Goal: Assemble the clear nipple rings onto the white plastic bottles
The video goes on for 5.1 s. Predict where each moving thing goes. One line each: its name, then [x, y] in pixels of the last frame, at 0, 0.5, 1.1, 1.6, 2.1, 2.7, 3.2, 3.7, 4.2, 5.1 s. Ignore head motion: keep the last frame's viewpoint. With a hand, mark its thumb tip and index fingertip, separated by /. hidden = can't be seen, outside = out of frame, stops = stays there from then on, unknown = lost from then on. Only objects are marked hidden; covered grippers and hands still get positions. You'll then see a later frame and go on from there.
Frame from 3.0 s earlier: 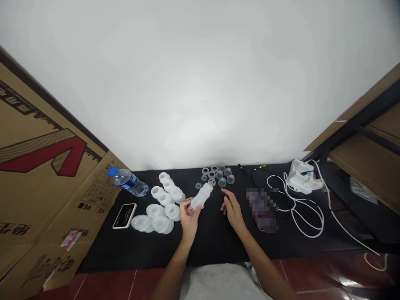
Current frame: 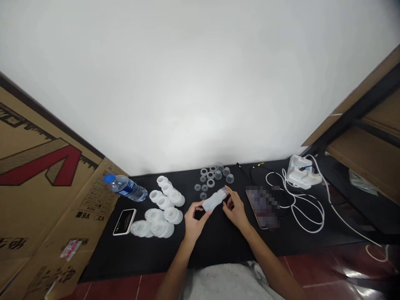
white plastic bottle with nipple ring: [214, 201] [213, 201] [217, 201] [219, 205] [214, 208] [211, 213] [189, 219] [184, 217] stops
clear dome cap: [223, 193] [223, 193] [228, 192] [230, 194] [214, 203] [210, 207] [188, 213] [181, 214] stops
left hand: [209, 210]/[203, 202] [209, 210]/[204, 203] [212, 211]/[208, 201] [215, 216]/[211, 205] [214, 216]/[213, 205] [212, 221]/[209, 214] [193, 229]/[187, 219] [185, 239]/[175, 231] [186, 219]/[181, 211] [207, 216]/[211, 203]
right hand: [225, 201]/[225, 186] [225, 203]/[224, 186] [230, 195]/[230, 185] [232, 194]/[228, 189] [215, 212]/[214, 203] [218, 210]/[214, 207] [224, 200]/[218, 204] [223, 204]/[218, 208] [222, 204]/[219, 211] [217, 191]/[212, 183]

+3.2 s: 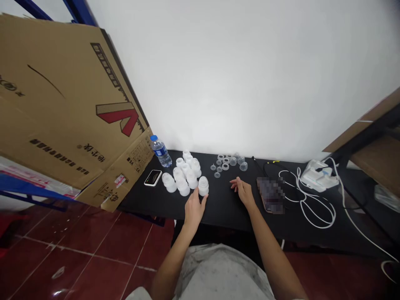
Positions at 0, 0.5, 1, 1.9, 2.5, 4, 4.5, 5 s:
clear silicone nipple: [217, 175] [217, 175] [217, 175] [217, 175] hidden [226, 173] stops
left hand: [205, 195]/[201, 187] [201, 195]/[194, 186] [204, 180]/[200, 175] [219, 187]/[225, 177] [223, 177]/[225, 174] [227, 176]/[229, 170] stops
right hand: [237, 177]/[230, 183] [235, 180]/[229, 185] [234, 180]/[230, 188] [230, 174]/[227, 166] [231, 174]/[227, 169] [231, 173]/[230, 171] stops

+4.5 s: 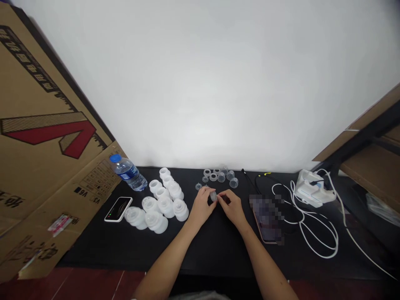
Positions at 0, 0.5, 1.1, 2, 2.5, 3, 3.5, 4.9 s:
clear silicone nipple: [213, 197] [215, 196] [217, 195] [217, 195] [218, 196] [220, 195] stops
right hand: [219, 195]/[218, 197] [218, 194]/[217, 194] [219, 193]/[219, 195] [220, 193]/[219, 195] [221, 191]/[220, 194] [222, 190]/[221, 194] [223, 191]/[222, 194] [226, 188]/[224, 192]

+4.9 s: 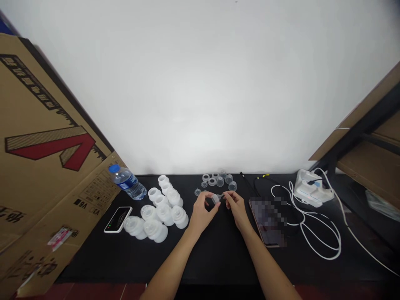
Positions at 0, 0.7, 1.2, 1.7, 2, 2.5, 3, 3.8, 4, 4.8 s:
clear screw ring: [215, 199] [216, 201] [214, 200] [213, 197] [216, 191] [223, 190] [223, 197] hidden hidden [225, 184]
clear silicone nipple: [219, 197] [217, 201] [217, 200] [216, 198] [220, 193] [226, 192] [227, 197] hidden hidden [228, 188]
white plastic bottle: [164, 182] [164, 182] [164, 182] [164, 182] [164, 182] [164, 182] [164, 183] [218, 199] [219, 195] [208, 189]
left hand: [217, 202]/[213, 195] [218, 205]/[219, 202] [218, 204]/[221, 202] [215, 201]/[219, 197] [216, 207]/[217, 197] [174, 199]/[177, 198] [166, 179]/[159, 180] [218, 200]/[216, 194] [222, 199]/[218, 191] [205, 188]/[200, 185]
right hand: [224, 192]/[223, 196] [220, 198]/[218, 198] [221, 197]/[218, 197] [219, 198]/[218, 197] [223, 194]/[222, 194] [229, 190]/[228, 200] [230, 190]/[231, 202] [225, 191]/[224, 200] [228, 190]/[225, 198] [230, 190]/[227, 191]

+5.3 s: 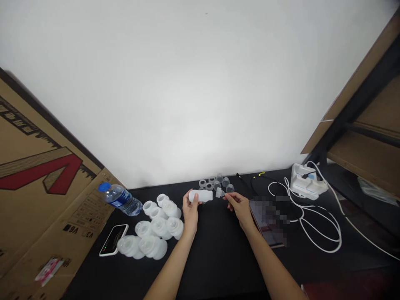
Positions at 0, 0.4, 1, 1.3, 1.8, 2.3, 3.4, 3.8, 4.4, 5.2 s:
clear screw ring: [219, 193] [217, 196] [214, 198] [215, 199] [214, 198] [213, 199] stops
clear silicone nipple: [223, 194] [221, 196] [218, 199] [219, 200] [219, 199] [217, 200] stops
right hand: [225, 194]/[225, 196] [223, 196]/[223, 196] [221, 198]/[221, 200] [222, 196]/[223, 204] [221, 198]/[222, 204] [220, 199]/[221, 206] [219, 200]/[219, 203] stops

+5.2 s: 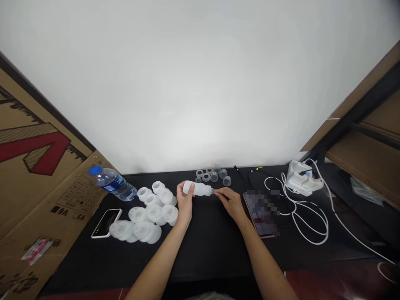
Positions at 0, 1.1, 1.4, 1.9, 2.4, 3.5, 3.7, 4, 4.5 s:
clear screw ring: [209, 191] [215, 195] [215, 195] [218, 193] [216, 193] [213, 190] stops
clear silicone nipple: [213, 192] [220, 197] [219, 197] [222, 194] [219, 193] [217, 191] stops
white plastic bottle: [196, 188] [202, 193] [201, 191] [205, 190] [203, 190] [201, 189] stops
left hand: [192, 183]/[188, 183] [201, 187]/[194, 188] [201, 187]/[194, 185] [202, 188]/[197, 181] [201, 187]/[196, 181] [198, 185]/[193, 181] [198, 185]/[193, 181] stops
right hand: [216, 193]/[213, 193] [212, 200]/[212, 191] [211, 199]/[211, 192] [221, 185]/[214, 189] [218, 189]/[217, 193] [216, 192]/[217, 188] stops

